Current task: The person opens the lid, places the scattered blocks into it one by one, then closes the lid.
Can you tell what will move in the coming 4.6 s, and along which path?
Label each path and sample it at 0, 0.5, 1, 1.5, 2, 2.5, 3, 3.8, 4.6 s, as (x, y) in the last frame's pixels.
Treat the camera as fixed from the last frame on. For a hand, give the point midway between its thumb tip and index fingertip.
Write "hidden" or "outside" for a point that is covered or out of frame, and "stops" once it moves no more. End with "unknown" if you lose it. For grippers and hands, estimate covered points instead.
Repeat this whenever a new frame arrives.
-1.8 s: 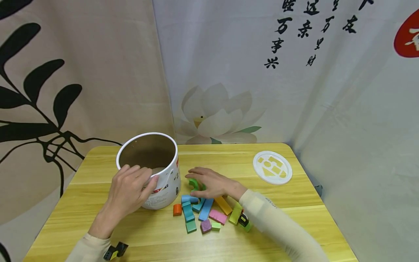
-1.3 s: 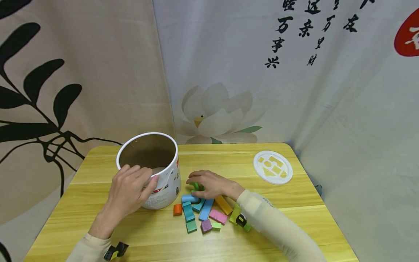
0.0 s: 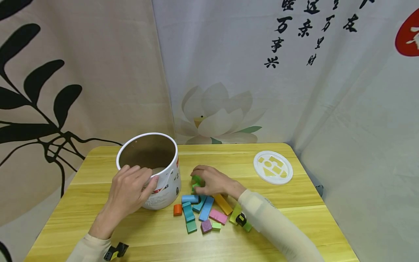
green arch block: (197, 184) (200, 171) (200, 153) (186, 143) (167, 141) (154, 145) (154, 168) hidden hidden
right hand: (190, 182) (194, 170) (194, 152) (181, 141) (162, 139) (148, 143) (143, 146) (148, 148) (191, 160)

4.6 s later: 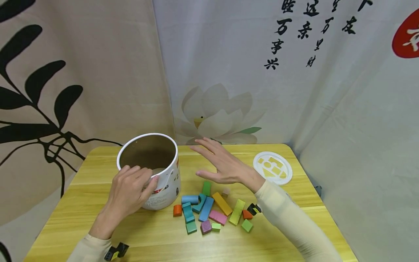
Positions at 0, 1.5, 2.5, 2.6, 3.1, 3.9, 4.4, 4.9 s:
small natural wood cube: (225, 193) (225, 192) (226, 180) (225, 176) (214, 162) (184, 146) (166, 144) (155, 147)
right hand: (192, 160) (220, 195) (222, 181) (221, 177) (211, 162) (181, 146) (163, 145) (152, 148)

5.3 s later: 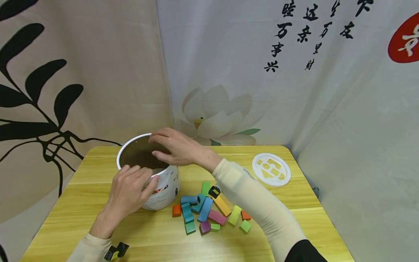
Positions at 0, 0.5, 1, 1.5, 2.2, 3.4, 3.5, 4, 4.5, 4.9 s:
light blue cylinder block: (189, 199) (189, 199) (189, 199) (189, 199) (189, 199) (189, 199) (189, 199) (190, 199) (191, 197) (194, 187)
right hand: (149, 148) (147, 151) (156, 154) (177, 157) (190, 180) (186, 197) (186, 197) (186, 199) (186, 197) (190, 188)

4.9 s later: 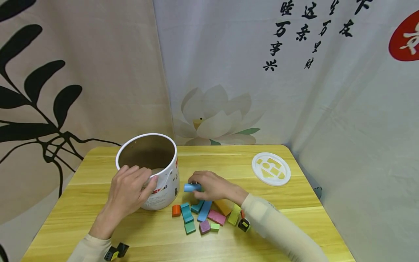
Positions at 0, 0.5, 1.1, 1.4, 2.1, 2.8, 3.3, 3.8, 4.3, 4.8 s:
light blue cylinder block: (192, 188) (199, 171) (194, 152) (181, 146) (158, 147) (161, 165) hidden hidden hidden hidden
right hand: (189, 188) (196, 172) (190, 152) (177, 147) (154, 147) (147, 149) (150, 151) (167, 153) (190, 166) (190, 192)

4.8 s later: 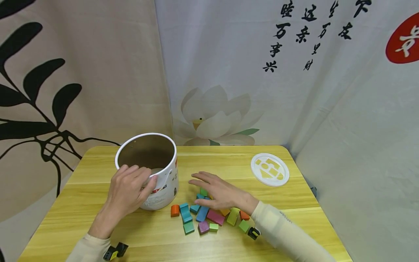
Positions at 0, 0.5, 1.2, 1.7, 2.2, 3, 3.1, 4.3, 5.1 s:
teal arch block: (196, 206) (196, 206) (196, 206) (195, 206) (195, 203) (200, 174) (201, 167) (164, 138) (157, 170)
right hand: (190, 192) (189, 205) (189, 208) (190, 208) (190, 204) (196, 174) (197, 168) (161, 139) (142, 145)

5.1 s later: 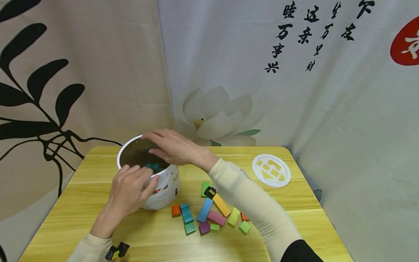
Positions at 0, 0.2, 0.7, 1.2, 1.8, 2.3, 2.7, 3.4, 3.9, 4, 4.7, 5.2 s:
green rectangular block: (206, 189) (206, 189) (206, 189) (206, 189) (206, 189) (206, 189) (206, 189) (205, 191) (205, 190) (206, 189) (211, 175) (208, 159)
right hand: (144, 145) (144, 147) (146, 148) (156, 150) (183, 155) (196, 171) (195, 186) (197, 193) (199, 194) (199, 193) (203, 176) (198, 158)

